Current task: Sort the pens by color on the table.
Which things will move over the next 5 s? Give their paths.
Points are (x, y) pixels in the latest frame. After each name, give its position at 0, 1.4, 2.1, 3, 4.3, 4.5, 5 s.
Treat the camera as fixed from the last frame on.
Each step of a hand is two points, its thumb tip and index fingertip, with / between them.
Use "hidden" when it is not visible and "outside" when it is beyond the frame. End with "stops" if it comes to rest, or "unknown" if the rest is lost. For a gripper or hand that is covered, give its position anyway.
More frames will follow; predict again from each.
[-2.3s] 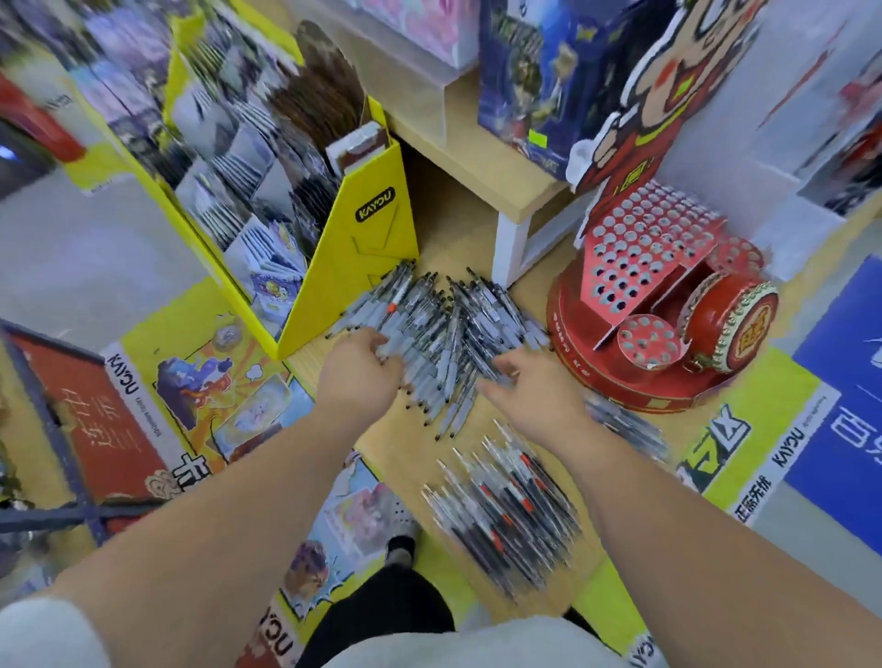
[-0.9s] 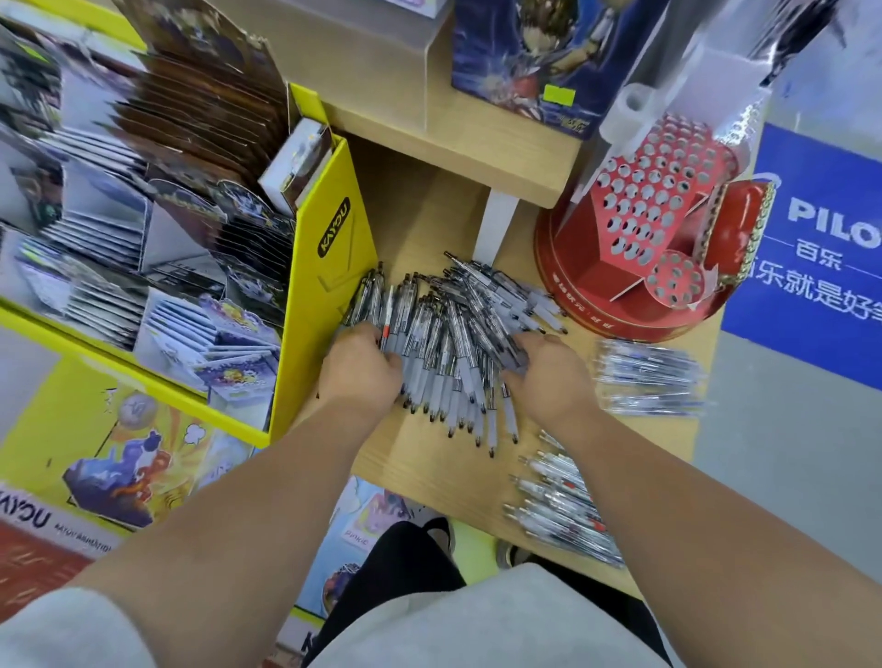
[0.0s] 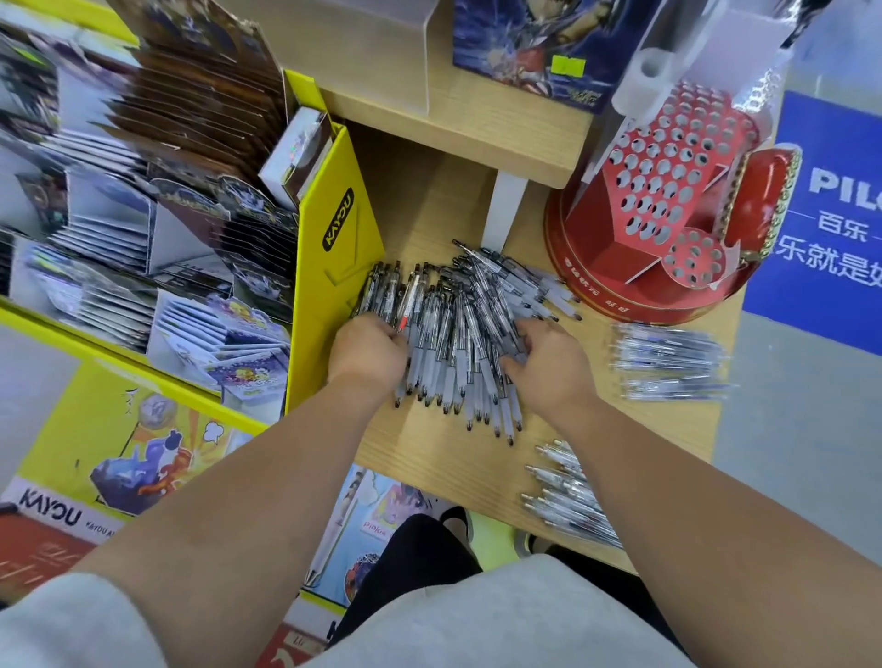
bundle of clear pens with blue labels: (668, 364) (668, 364) (668, 364) (663, 361) (643, 361) (636, 359) (629, 361)
pile of pens with red clips: (572, 499) (586, 462) (570, 465) (607, 462) (575, 479) stops
pen with red clip: (405, 317) (606, 486) hidden hidden hidden hidden hidden
left hand: (397, 332)/(394, 340) (614, 478)/(594, 465) (582, 521)/(536, 518) (610, 448)/(571, 431) (703, 382)/(717, 393) (686, 379)/(715, 388) (668, 363)/(679, 373)
right hand: (506, 355)/(518, 316) (644, 443)/(636, 441) (644, 441)/(623, 408) (729, 393)/(717, 366) (718, 346)/(670, 325) (707, 345)/(663, 330) (691, 353)/(659, 341)

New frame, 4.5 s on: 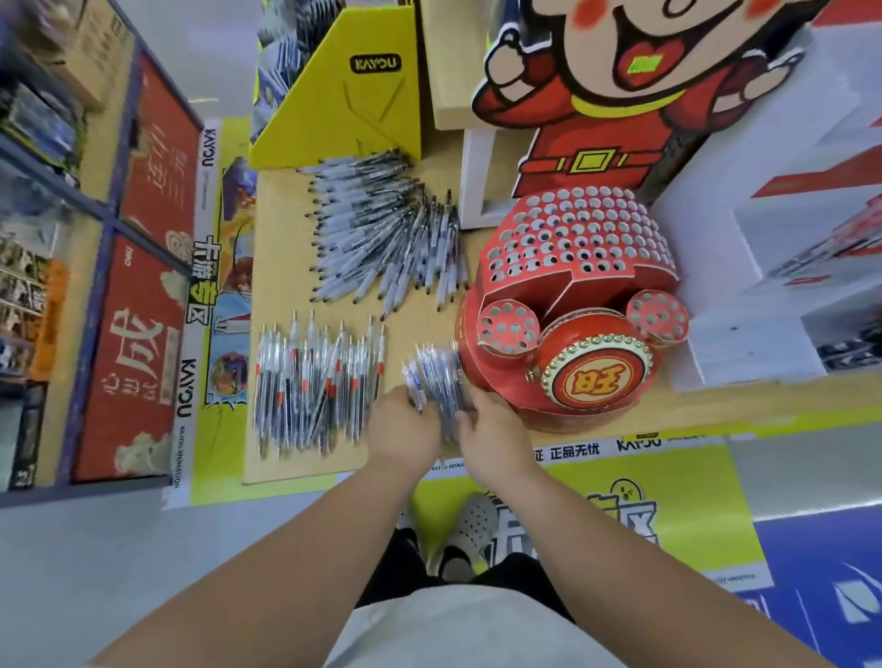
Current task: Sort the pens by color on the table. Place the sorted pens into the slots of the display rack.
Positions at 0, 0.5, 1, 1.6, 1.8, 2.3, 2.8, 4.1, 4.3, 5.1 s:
bundle of clear pens with blue labels: (438, 387) (438, 389) (436, 388) (435, 392) (435, 389) (435, 386) (432, 385) (424, 349) (442, 325) (627, 330)
left hand: (422, 406)/(417, 419) (430, 387)/(429, 404) (432, 386)/(421, 413) (426, 388)/(427, 413) (427, 385)/(432, 405) (430, 382)/(436, 398) (426, 380)/(434, 396) (427, 346)/(434, 332) (447, 325)/(442, 312) (693, 341)/(692, 304)
right hand: (460, 410)/(460, 375) (450, 404)/(452, 381) (455, 396)/(451, 383) (443, 408)/(443, 395) (441, 402)/(442, 391) (441, 404)/(437, 386) (436, 402)/(435, 385) (419, 387)/(432, 364) (432, 357)/(441, 349) (741, 358)/(781, 331)

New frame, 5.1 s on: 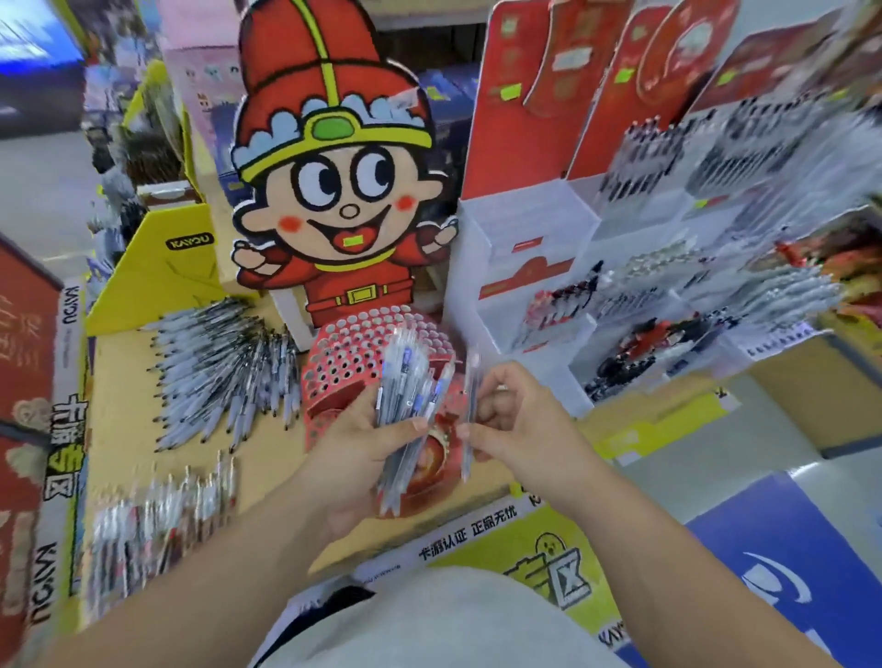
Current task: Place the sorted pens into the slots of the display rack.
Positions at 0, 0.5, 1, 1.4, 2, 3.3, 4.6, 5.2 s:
bundle of clear pens with blue labels: (404, 417) (530, 428) (469, 414) (454, 406) (449, 415) (489, 390) (452, 407) (447, 414)
clear gel pen: (470, 413) (613, 427) (577, 386) (536, 382) (516, 395) hidden (507, 400) (507, 400)
left hand: (428, 420)/(427, 391) (559, 432)/(545, 407) (489, 411)/(480, 392) (473, 405)/(469, 391) (469, 414)/(465, 400) (518, 400)/(513, 368) (477, 407)/(466, 388) (472, 415)/(464, 397)
right hand: (451, 427)/(475, 400) (621, 417)/(608, 396) (585, 369)/(591, 376) (546, 368)/(544, 365) (519, 392)/(519, 388) (523, 353)/(518, 362) (534, 361)/(538, 361) (524, 390)/(523, 379)

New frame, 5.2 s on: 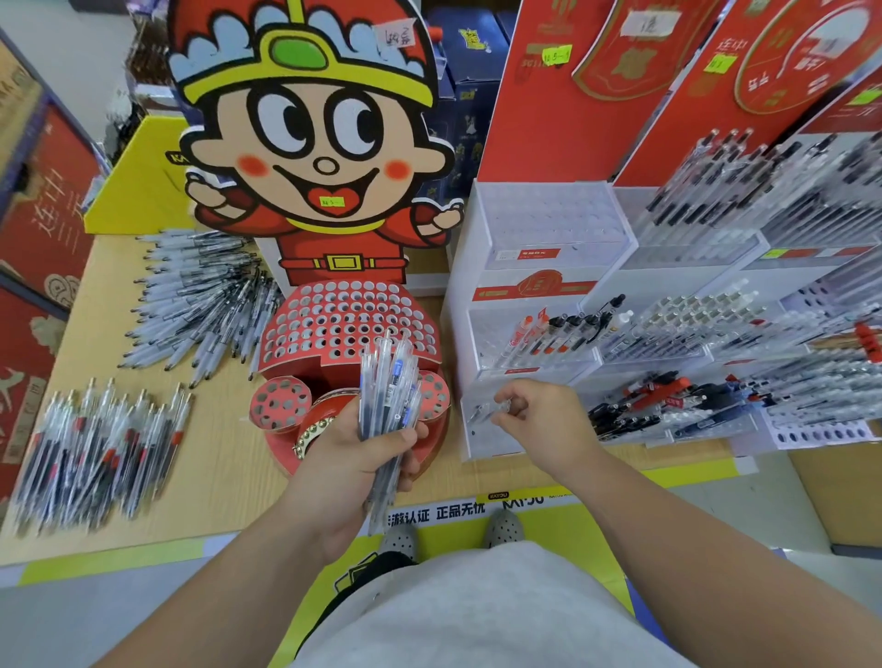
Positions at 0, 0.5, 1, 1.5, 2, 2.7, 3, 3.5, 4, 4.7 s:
bundle of clear pens with blue labels: (386, 424) (393, 424) (452, 414) (422, 410) (422, 409) (411, 413) (409, 413) (412, 408) (413, 408) (474, 405)
clear gel pen: hidden hidden (486, 401) (567, 387) (525, 405) (522, 400) (520, 404) (516, 407) (505, 410) (509, 409)
left hand: (411, 434)/(413, 409) (419, 435)/(421, 410) (494, 443)/(487, 405) (450, 427)/(453, 403) (450, 426)/(451, 404) (441, 426)/(438, 408) (437, 426)/(434, 405) (442, 419)/(441, 399) (443, 421)/(440, 403) (504, 437)/(514, 402)
right hand: (494, 413)/(497, 400) (500, 416)/(500, 396) (486, 409)/(494, 408) (595, 367)/(597, 365) (535, 395)/(542, 387) (526, 392)/(534, 391) (526, 399)/(533, 399) (514, 408)/(517, 392) (506, 410)/(502, 395) (517, 383)/(518, 378)

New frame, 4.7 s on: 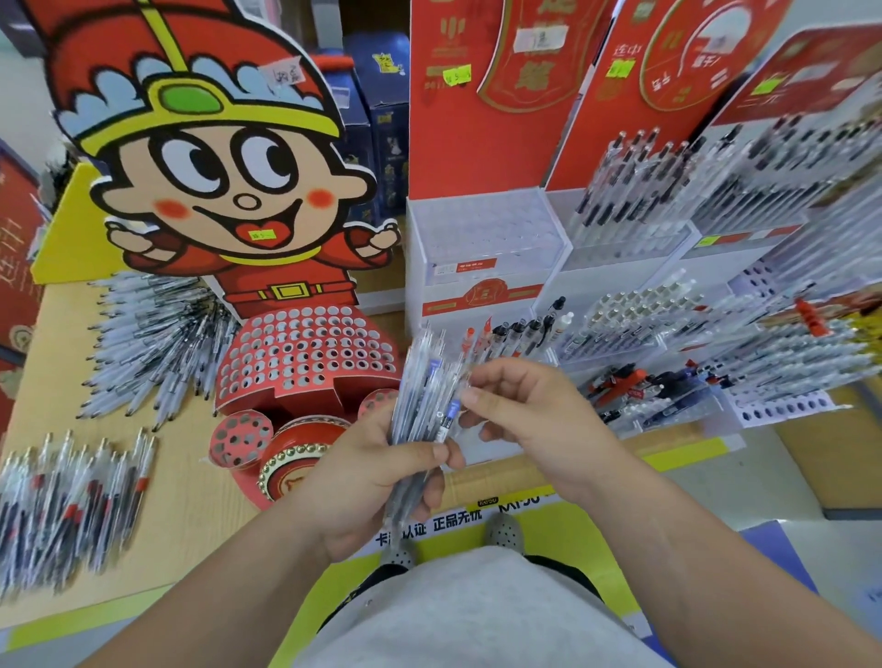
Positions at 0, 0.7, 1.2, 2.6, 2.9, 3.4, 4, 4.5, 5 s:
bundle of clear pens with blue labels: (419, 423) (395, 420) (384, 413) (433, 414) (434, 404) (402, 408) (388, 412) (393, 416) (436, 411)
clear gel pen: (449, 417) (515, 404) (502, 401) hidden hidden (484, 416) stops
clear gel pen: hidden hidden hidden (463, 410) (478, 425) (524, 397) (503, 411) stops
left hand: (450, 452)/(459, 415) (426, 442)/(426, 409) (410, 425)/(414, 407) (464, 445)/(467, 411) (470, 424)/(470, 397) (431, 419)/(433, 397) (409, 421)/(417, 406) (414, 426)/(420, 407) (464, 431)/(470, 409)
right hand: (461, 396)/(462, 391) (551, 375)/(543, 368) (514, 400)/(517, 390) (473, 385)/(470, 378) (514, 373)/(510, 374) (535, 390)/(544, 382) (503, 408)/(507, 391) (492, 409)/(496, 398) (496, 387)/(495, 385)

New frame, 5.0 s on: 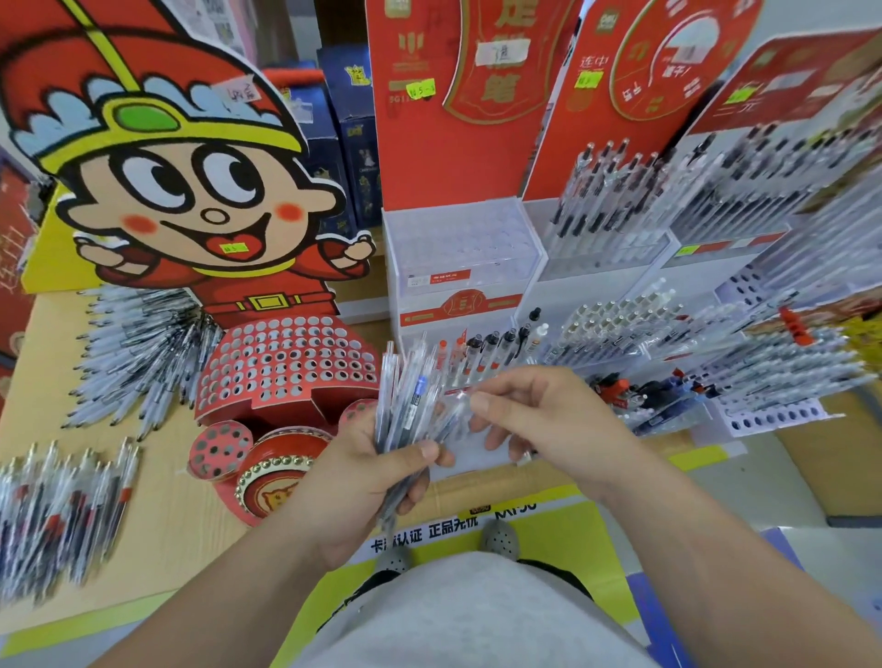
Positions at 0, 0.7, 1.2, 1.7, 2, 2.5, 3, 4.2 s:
bundle of clear pens with blue labels: (408, 424) (395, 430) (384, 430) (381, 432) (381, 431) (387, 432) (430, 430) (438, 421)
clear gel pen: (448, 420) (535, 409) (513, 412) (505, 407) (503, 413) (493, 417) hidden hidden
clear gel pen: hidden hidden hidden hidden hidden hidden (467, 421) (545, 399)
left hand: (436, 445)/(442, 422) (410, 423)/(423, 430) (403, 427)/(409, 413) (397, 426)/(404, 405) (397, 425)/(405, 407) (400, 430)/(409, 412) (453, 439)/(459, 421) (456, 431)/(461, 415)
right hand: (467, 401)/(467, 398) (564, 387)/(564, 375) (518, 403)/(515, 383) (506, 395)/(505, 378) (510, 404)/(506, 389) (497, 412)/(493, 410) (483, 404)/(484, 400) (591, 371)/(588, 362)

